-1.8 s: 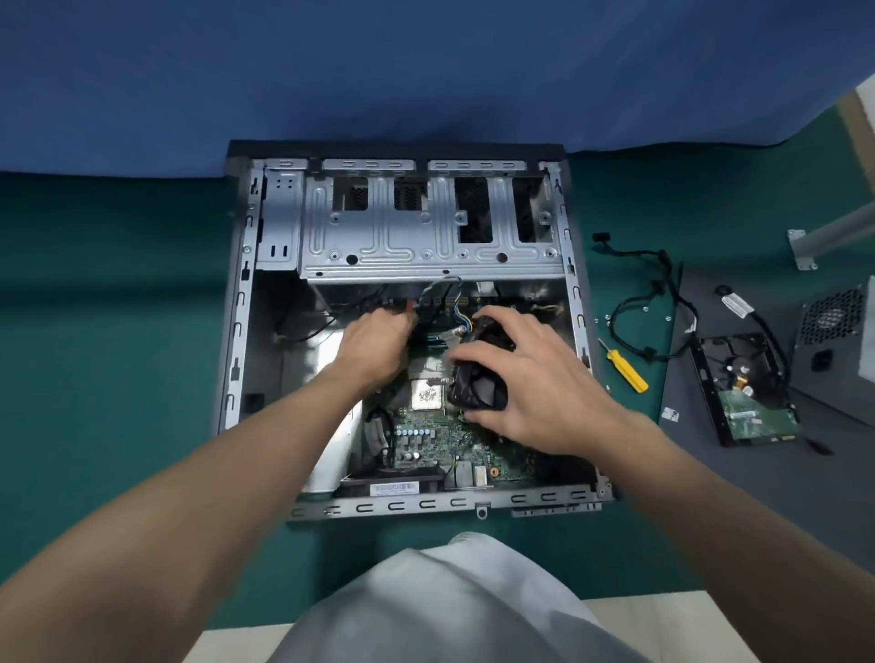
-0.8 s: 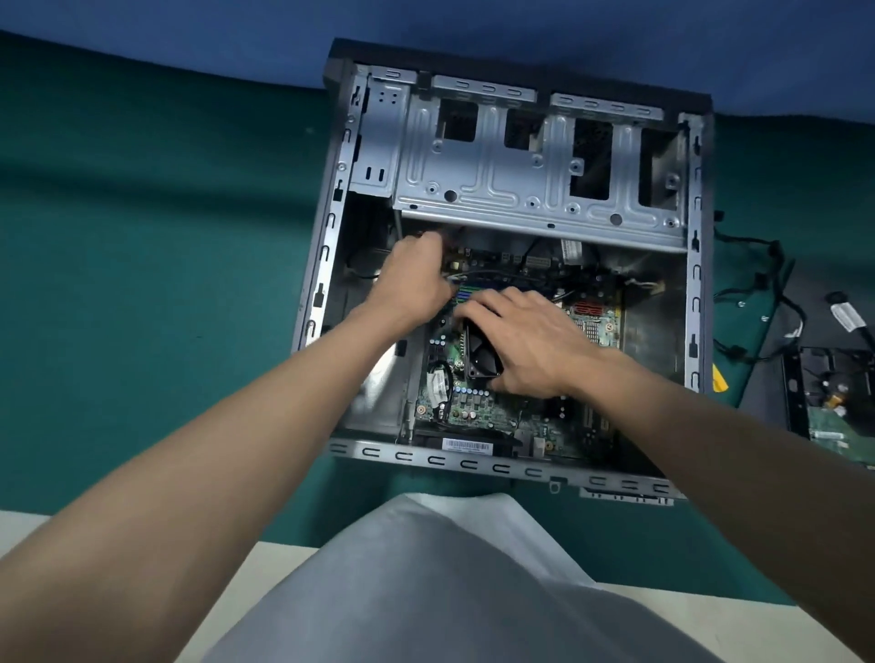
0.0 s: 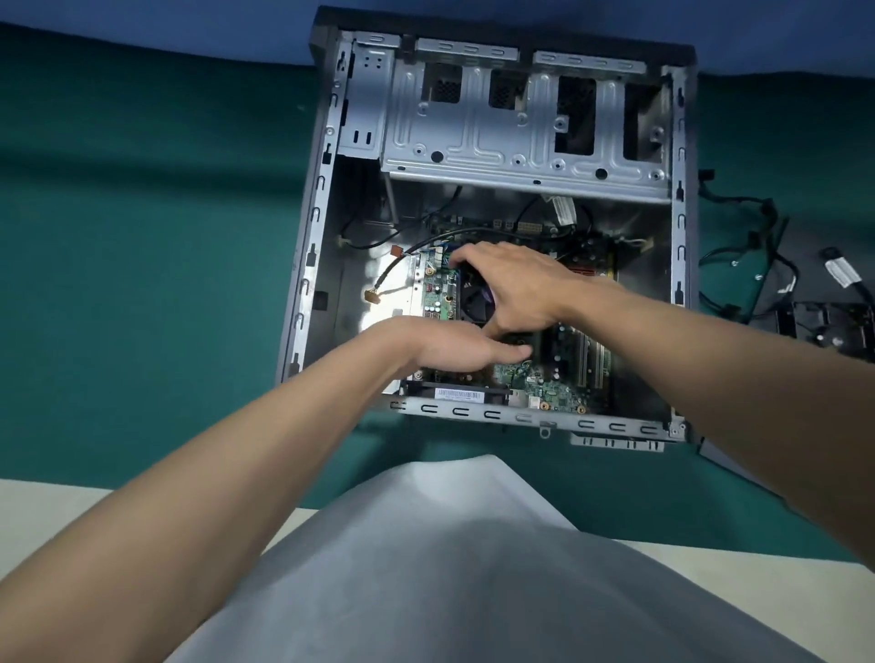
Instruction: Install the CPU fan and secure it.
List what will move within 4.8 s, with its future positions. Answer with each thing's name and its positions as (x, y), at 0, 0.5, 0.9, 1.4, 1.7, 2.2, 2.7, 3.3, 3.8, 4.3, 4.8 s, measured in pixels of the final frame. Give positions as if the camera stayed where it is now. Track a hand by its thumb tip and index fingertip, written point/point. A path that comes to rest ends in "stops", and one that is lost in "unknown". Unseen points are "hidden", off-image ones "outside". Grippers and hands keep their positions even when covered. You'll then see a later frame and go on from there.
black CPU cooler fan: (488, 297) (488, 308) (490, 308) (487, 304) (487, 309) (484, 310) (482, 311) (481, 319) (479, 315) (494, 316) (494, 316)
black cable with orange connector: (427, 242) (427, 242) (427, 242) (427, 242) (427, 242) (427, 242) (427, 242) (427, 242) (427, 242) (422, 264) (414, 228)
left hand: (531, 353)/(504, 361) (584, 385)/(537, 381) (575, 394)/(512, 398) (572, 396)/(514, 398) (569, 395)/(511, 401) (572, 397)/(511, 408) (570, 394)/(518, 382) (572, 393)/(529, 383) (565, 387)/(518, 387) (389, 305)/(393, 305) (379, 297)/(362, 237)
right hand: (475, 341)/(448, 255) (478, 350)/(444, 258) (481, 348)/(448, 259) (480, 346)/(447, 258) (483, 348)/(446, 263) (473, 350)/(446, 261) (455, 350)/(462, 262) (426, 281)/(462, 275) (440, 261)/(470, 251) (427, 269)/(428, 269) (419, 271)/(437, 276)

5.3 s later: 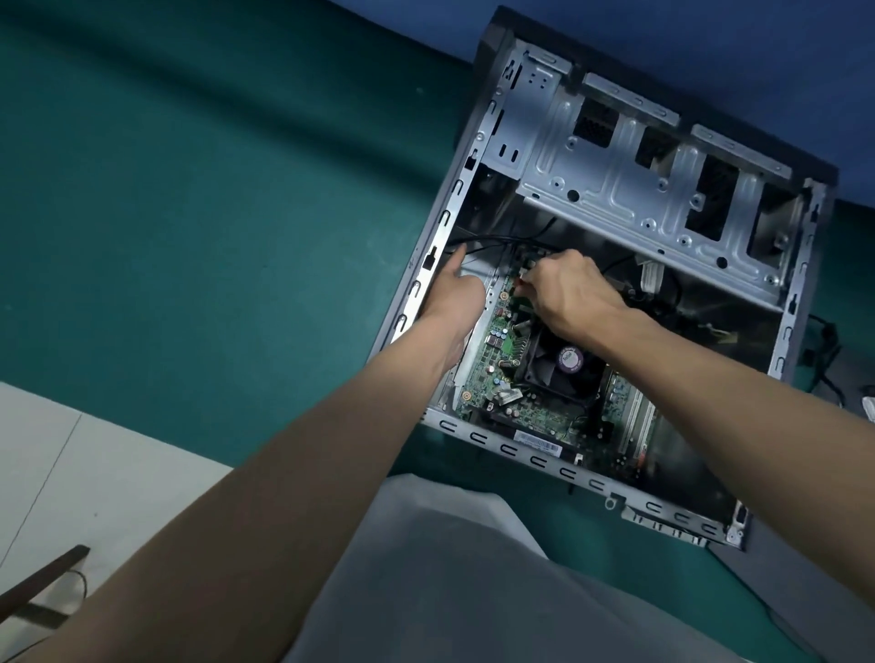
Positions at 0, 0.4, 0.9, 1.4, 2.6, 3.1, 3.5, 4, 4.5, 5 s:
black CPU cooler fan: (566, 364) (566, 364) (566, 364) (566, 364) (567, 366) (597, 364) (590, 369) (593, 367) (585, 366) (571, 368)
yellow-handled screwdriver: hidden hidden hidden hidden hidden (817, 439) (782, 423) (744, 409) outside (740, 367)
black cable with orange connector: (498, 239) (499, 236) (501, 236) (500, 239) (492, 256) (490, 279) stops
left hand: (467, 299)/(460, 243) (468, 303)/(463, 240) (473, 302)/(465, 242) (473, 302)/(467, 243) (469, 298)/(464, 259) (588, 327)/(583, 303) (616, 406)/(592, 321) (609, 399)/(595, 316) (619, 404)/(597, 316) (625, 392)/(585, 338)
right hand: (532, 282)/(540, 301) (505, 304)/(505, 301) (505, 305)/(504, 297) (517, 302)/(507, 298) (531, 332)/(558, 318) (627, 315)/(620, 291) (765, 442)/(748, 432) (739, 424)/(750, 420) (852, 390)/(856, 389) (718, 341)/(728, 361)

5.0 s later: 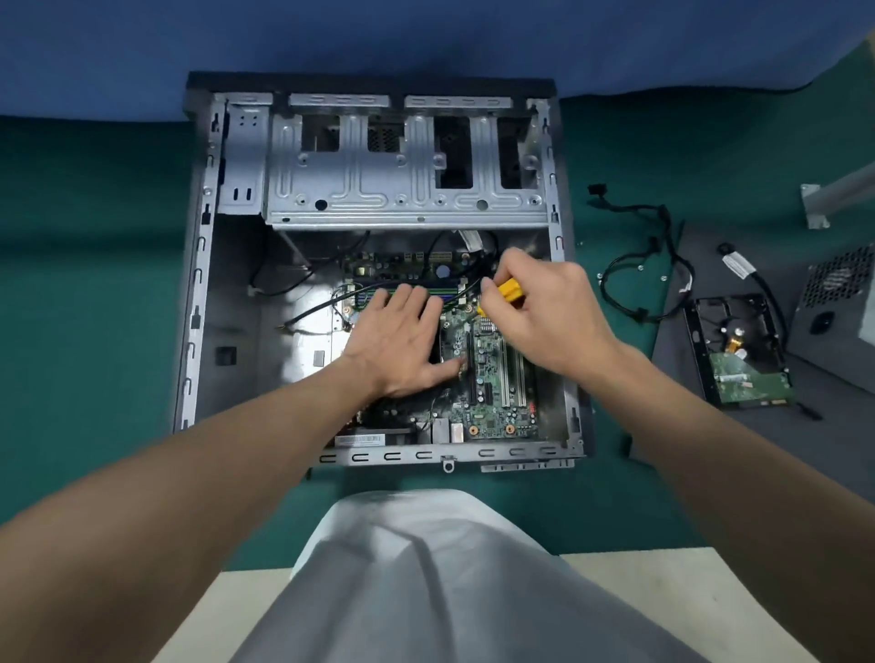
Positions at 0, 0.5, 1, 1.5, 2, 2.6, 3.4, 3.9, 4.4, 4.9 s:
yellow-handled screwdriver: (498, 297) (480, 288) (476, 292) (460, 293) (446, 294) (446, 298) (437, 305) (449, 300) hidden hidden
left hand: (467, 353)/(422, 318) (464, 353)/(420, 318) (462, 353)/(421, 318) (462, 352)/(423, 317) (464, 351)/(425, 312) (474, 355)/(415, 312) (453, 373)/(426, 307) (455, 370)/(430, 301) (455, 368)/(426, 308) (456, 371)/(425, 310)
right hand: (485, 280)/(502, 293) (473, 271)/(492, 283) (469, 277)/(488, 288) (457, 299)/(463, 294) (458, 287)/(451, 297) (456, 278)/(448, 273) (450, 281)/(447, 290) (456, 273)/(460, 284) (439, 297)/(444, 302) (434, 300)/(459, 306)

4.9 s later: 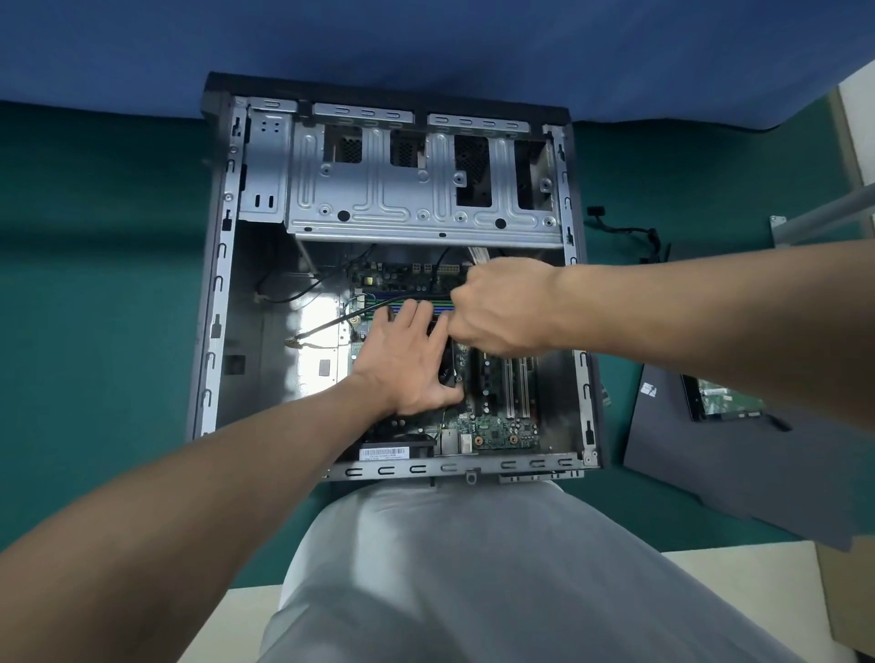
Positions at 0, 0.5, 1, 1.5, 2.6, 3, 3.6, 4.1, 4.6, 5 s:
right hand: (458, 316)/(487, 323) (461, 308)/(468, 311) (478, 316)/(490, 328) (482, 300)/(495, 305) (475, 314)/(466, 316) (485, 302)/(498, 311) (484, 313)/(504, 321) (486, 317)/(481, 314) (475, 287)/(480, 305) (460, 317)/(490, 321)

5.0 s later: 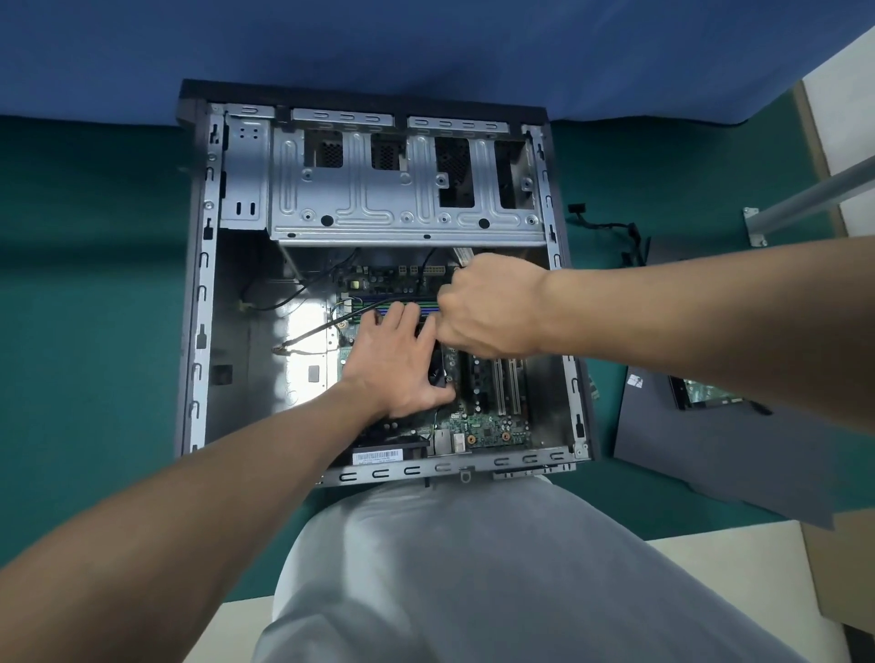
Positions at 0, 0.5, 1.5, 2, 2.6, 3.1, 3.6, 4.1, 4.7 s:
right hand: (448, 316)/(477, 320) (452, 291)/(459, 294) (493, 317)/(489, 322) (459, 303)/(474, 309) (455, 313)/(472, 312) (481, 321)/(481, 322) (461, 295)/(472, 299) (450, 314)/(475, 322) (464, 315)/(467, 315)

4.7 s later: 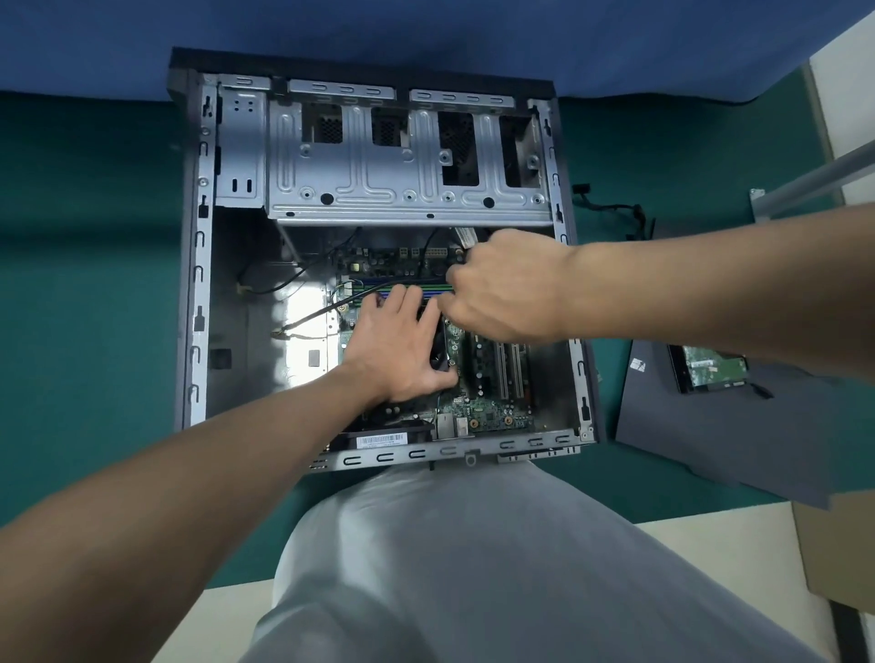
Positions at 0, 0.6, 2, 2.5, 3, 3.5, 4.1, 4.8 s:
right hand: (469, 297)/(471, 297) (475, 304)/(485, 313) (469, 305)/(486, 309) (472, 275)/(491, 283) (466, 293)/(485, 298) (449, 289)/(475, 299) (473, 296)/(468, 287) (478, 292)/(468, 282)

